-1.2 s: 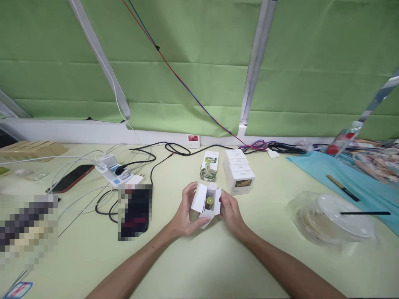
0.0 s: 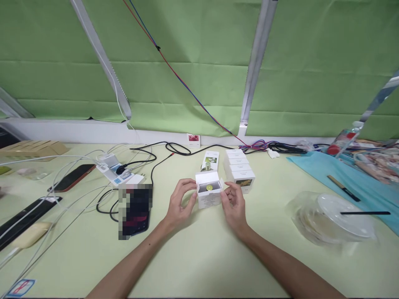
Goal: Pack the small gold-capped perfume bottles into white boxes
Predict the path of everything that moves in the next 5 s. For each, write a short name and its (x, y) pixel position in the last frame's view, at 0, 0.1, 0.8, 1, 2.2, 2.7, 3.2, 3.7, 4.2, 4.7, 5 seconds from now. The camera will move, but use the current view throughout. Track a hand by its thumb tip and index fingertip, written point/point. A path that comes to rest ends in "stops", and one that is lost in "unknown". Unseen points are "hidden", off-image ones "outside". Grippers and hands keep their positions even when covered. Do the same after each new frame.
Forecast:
right hand: (222, 191)/(224, 186) (222, 192)/(223, 186) (221, 192)/(219, 185) (220, 193)/(219, 181) (222, 190)/(224, 182) (223, 191)/(216, 187) (221, 193)/(215, 187) (222, 193)/(215, 187) (221, 193)/(215, 186) (223, 193)/(227, 181) (221, 193)/(221, 184)

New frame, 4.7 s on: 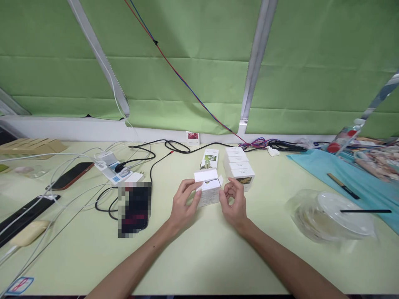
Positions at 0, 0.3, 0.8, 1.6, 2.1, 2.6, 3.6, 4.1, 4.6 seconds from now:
left hand: (198, 191)/(203, 185) (198, 191)/(203, 185) (196, 188)/(202, 185) (197, 187)/(192, 174) (198, 187)/(199, 185) (198, 187)/(200, 186) stops
right hand: (222, 191)/(226, 179) (220, 191)/(220, 182) (219, 192)/(214, 183) (220, 191)/(212, 187) (220, 191)/(216, 186) (220, 191)/(218, 186) stops

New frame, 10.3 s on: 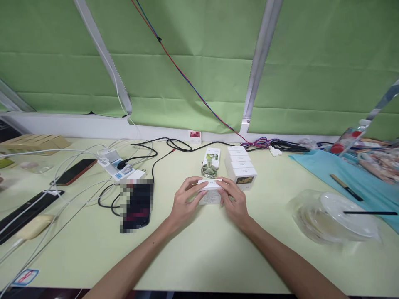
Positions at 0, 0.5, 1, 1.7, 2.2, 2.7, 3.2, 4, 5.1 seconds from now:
left hand: (203, 192)/(209, 184) (203, 191)/(210, 184) (204, 191)/(209, 184) (203, 191)/(209, 184) (203, 191)/(209, 184) (203, 191)/(209, 185) (203, 192)/(207, 181) (201, 193)/(206, 188) (204, 194)/(203, 191)
right hand: (221, 190)/(214, 183) (221, 190)/(214, 184) (221, 190)/(215, 184) (221, 189)/(214, 183) (221, 190)/(214, 183) (221, 189)/(214, 183) (222, 190)/(214, 182) (216, 195)/(219, 174) (214, 199)/(212, 186)

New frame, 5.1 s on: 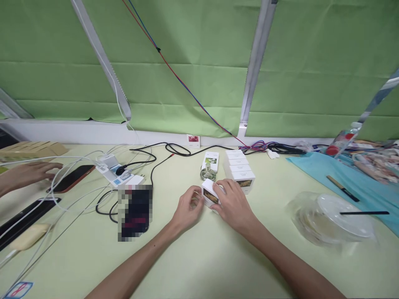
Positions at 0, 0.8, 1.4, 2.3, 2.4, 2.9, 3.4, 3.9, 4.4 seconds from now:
white perfume box: (211, 194) (235, 201) (243, 192) (245, 188) stops
gold-capped perfume bottle: (208, 174) (208, 174) (208, 174) (208, 174) (208, 174) (205, 174) (200, 185) (201, 189) (203, 190)
left hand: (204, 198)/(203, 196) (214, 217)/(223, 212) (216, 216)/(223, 215) (211, 209)/(216, 211) (208, 208)/(214, 209) (200, 200)/(205, 202) (194, 194)/(194, 188) (196, 195)/(196, 187) (197, 196)/(197, 188)
right hand: (213, 203)/(211, 190) (243, 197)/(230, 191) (244, 190)/(235, 178) (210, 180)/(202, 167) (206, 176)/(200, 162) (205, 176)/(206, 162) (198, 184)/(199, 169) (211, 171)/(205, 169) (216, 167)/(213, 166)

